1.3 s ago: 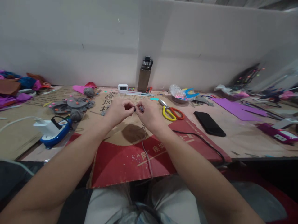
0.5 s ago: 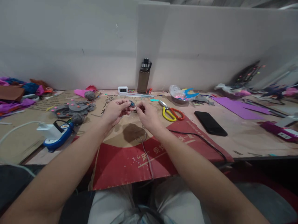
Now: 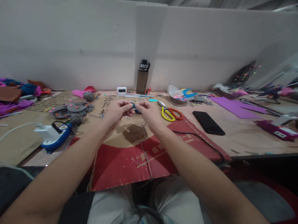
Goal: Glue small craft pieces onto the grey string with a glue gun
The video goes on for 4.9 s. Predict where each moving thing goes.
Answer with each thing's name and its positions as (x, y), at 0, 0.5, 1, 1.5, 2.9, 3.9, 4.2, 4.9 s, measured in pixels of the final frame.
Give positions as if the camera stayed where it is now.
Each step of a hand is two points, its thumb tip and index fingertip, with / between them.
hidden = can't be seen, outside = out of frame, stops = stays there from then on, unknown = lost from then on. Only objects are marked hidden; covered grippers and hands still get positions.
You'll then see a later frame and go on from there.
small teal craft piece wrapped in grey yarn: (134, 106) (133, 107) (128, 103) (117, 97) (118, 100) (119, 100) (118, 100) (116, 98)
blue hot glue gun: hidden hidden hidden (146, 113) hidden (135, 101) (135, 101) (141, 99)
left hand: (134, 105)/(132, 105) (133, 106)/(132, 107) (127, 102)/(125, 103) (116, 96)/(115, 98) (117, 99)/(117, 102) (118, 99)/(118, 103) (117, 98)/(116, 101) (115, 97)/(115, 100)
right hand: (135, 104)/(136, 107) (136, 106)/(137, 109) (135, 107)/(133, 109) (126, 125)/(129, 130) unknown

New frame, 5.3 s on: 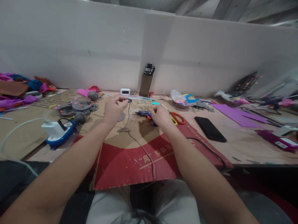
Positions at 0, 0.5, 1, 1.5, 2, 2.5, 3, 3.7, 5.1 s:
small teal craft piece wrapped in grey yarn: (129, 101) (136, 105) (135, 105) (135, 106) (136, 108) (140, 108) (138, 111) (136, 111) (138, 113)
long grey string: (139, 143) (142, 144) (143, 145) (144, 145) stops
left hand: (128, 101)/(129, 101) (135, 105)/(135, 104) (135, 104)/(135, 105) (135, 105)/(134, 106) (136, 107)/(134, 108) (136, 108)/(138, 106) (139, 112)/(140, 112) (136, 111)/(136, 113) (139, 112)/(138, 113)
right hand: (148, 110)/(152, 112) (138, 106)/(141, 107) (139, 106)/(140, 110) (139, 106)/(140, 110) (140, 107)/(139, 107) (144, 107)/(143, 110) (140, 110)/(140, 113) stops

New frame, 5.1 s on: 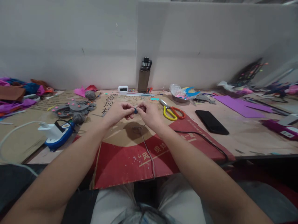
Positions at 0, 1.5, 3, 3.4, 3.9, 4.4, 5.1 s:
small teal craft piece wrapped in grey yarn: (136, 111) (124, 98) (122, 99) (123, 99) (123, 100) (122, 98) (133, 104)
blue hot glue gun: hidden (145, 111) (139, 99) (139, 100) (139, 99) (145, 100) hidden
long grey string: (145, 144) (139, 141) stops
left hand: (136, 110)/(136, 111) (123, 97)/(122, 100) (121, 98)/(120, 100) (121, 98)/(121, 100) (121, 98)/(122, 100) (122, 97)/(121, 99) (130, 105)/(131, 105)
right hand: (137, 109)/(138, 110) (147, 109)/(150, 110) (139, 110)/(137, 104) (139, 110)/(136, 103) (139, 110)/(136, 104) (145, 110)/(145, 104) (133, 103)/(137, 103)

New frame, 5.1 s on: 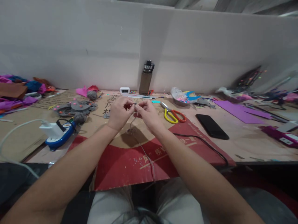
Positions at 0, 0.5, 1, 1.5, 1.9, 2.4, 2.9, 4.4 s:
long grey string: (140, 144) (145, 145) stops
left hand: (133, 106)/(133, 106) (137, 105)/(135, 105) (138, 106)/(136, 106) (138, 109)/(140, 107) (138, 109)/(141, 107) (137, 106)/(138, 107) stops
right hand: (135, 105)/(140, 105) (138, 107)/(139, 110) (139, 107)/(140, 109) (141, 104)/(141, 107) (141, 103)/(141, 108) (139, 104)/(141, 111) (139, 107)/(141, 113) (139, 109)/(139, 109)

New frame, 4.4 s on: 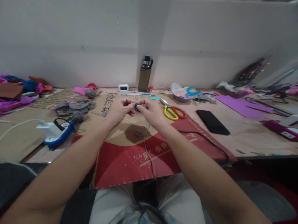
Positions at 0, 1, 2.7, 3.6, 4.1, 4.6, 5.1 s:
small teal craft piece wrapped in grey yarn: (136, 106) (128, 99) (121, 96) (121, 95) (121, 94) (120, 94) (127, 95)
blue hot glue gun: hidden hidden (140, 95) (139, 96) (139, 96) (141, 104) (143, 110)
long grey string: (145, 143) (148, 142) (140, 135) (140, 136) (140, 135) (140, 135) (142, 137)
left hand: (136, 104)/(135, 105) (129, 98)/(128, 100) (121, 96)/(119, 99) (121, 95)/(120, 99) (121, 95)/(120, 99) (120, 95)/(118, 99) (125, 98)/(126, 98)
right hand: (137, 106)/(137, 106) (136, 108)/(134, 113) (140, 106)/(139, 102) (139, 107)/(138, 101) (139, 107)/(137, 98) unknown

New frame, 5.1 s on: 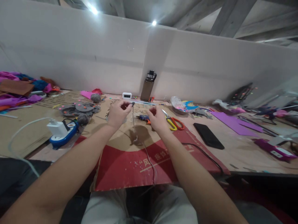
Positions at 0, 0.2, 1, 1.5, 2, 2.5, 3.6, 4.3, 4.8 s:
small teal craft piece wrapped in grey yarn: (133, 103) (137, 107) (140, 110) (142, 115) (139, 113) (139, 111) (140, 115) (133, 109) (126, 102)
long grey string: (143, 143) (145, 145) (148, 148) (148, 148) (148, 149) (148, 149) (148, 149) (148, 148) (151, 155)
left hand: (131, 106)/(132, 105) (135, 108)/(136, 107) (139, 109)/(139, 112) (142, 113)/(142, 113) (139, 113)/(138, 114) (139, 111)/(138, 112) (141, 115)/(140, 116) (133, 109)/(133, 111) (125, 102)/(125, 103)
right hand: (147, 112)/(150, 112) (138, 111)/(143, 108) (141, 109)/(143, 110) (144, 112)/(145, 115) (143, 113)/(143, 113) (142, 112)/(143, 116) (142, 115)/(144, 118) (140, 115)/(138, 118) (129, 132)/(124, 136)

